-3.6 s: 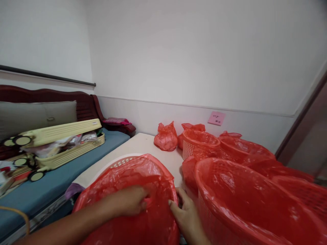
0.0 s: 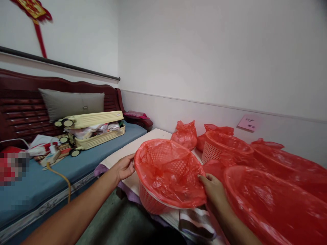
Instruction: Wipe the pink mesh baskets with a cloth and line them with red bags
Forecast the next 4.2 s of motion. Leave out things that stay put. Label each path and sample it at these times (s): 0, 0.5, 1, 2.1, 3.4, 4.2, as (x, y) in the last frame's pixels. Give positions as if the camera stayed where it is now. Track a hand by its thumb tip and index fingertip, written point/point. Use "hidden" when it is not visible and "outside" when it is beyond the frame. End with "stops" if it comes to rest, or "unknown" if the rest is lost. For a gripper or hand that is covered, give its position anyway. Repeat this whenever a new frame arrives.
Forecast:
red plastic bag: (170, 171) (169, 166) (171, 166) (166, 164) (167, 163) (167, 168)
left hand: (139, 151)/(143, 153) (137, 148)/(139, 153) (139, 147)/(141, 149) (139, 163)/(141, 159) (140, 166)/(140, 162) (143, 183)/(144, 179)
right hand: (199, 175)/(200, 179) (196, 171)/(200, 175) (197, 171)/(200, 176) (194, 167)/(197, 173) (188, 186)/(188, 190) (180, 200)/(173, 190)

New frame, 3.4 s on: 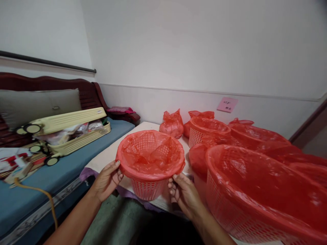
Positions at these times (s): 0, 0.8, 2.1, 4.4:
red plastic bag: (151, 155) (150, 161) (153, 153) (154, 165)
left hand: (123, 164)/(123, 159) (126, 181)/(128, 176) (128, 154)/(128, 160) (174, 151)/(171, 153)
right hand: (172, 174)/(173, 177) (164, 189)/(157, 181) (170, 173)/(165, 170) (163, 195)/(160, 193)

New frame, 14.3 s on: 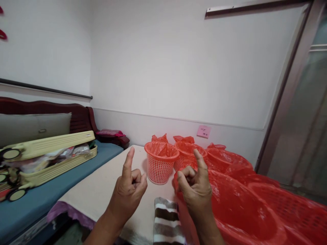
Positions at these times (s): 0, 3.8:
pale pink mesh basket: (161, 163) (145, 176)
red plastic bag: (161, 151) (146, 166)
left hand: (144, 174)/(130, 149) (127, 160)/(126, 163)
right hand: (180, 171)/(197, 152) (161, 218)/(158, 220)

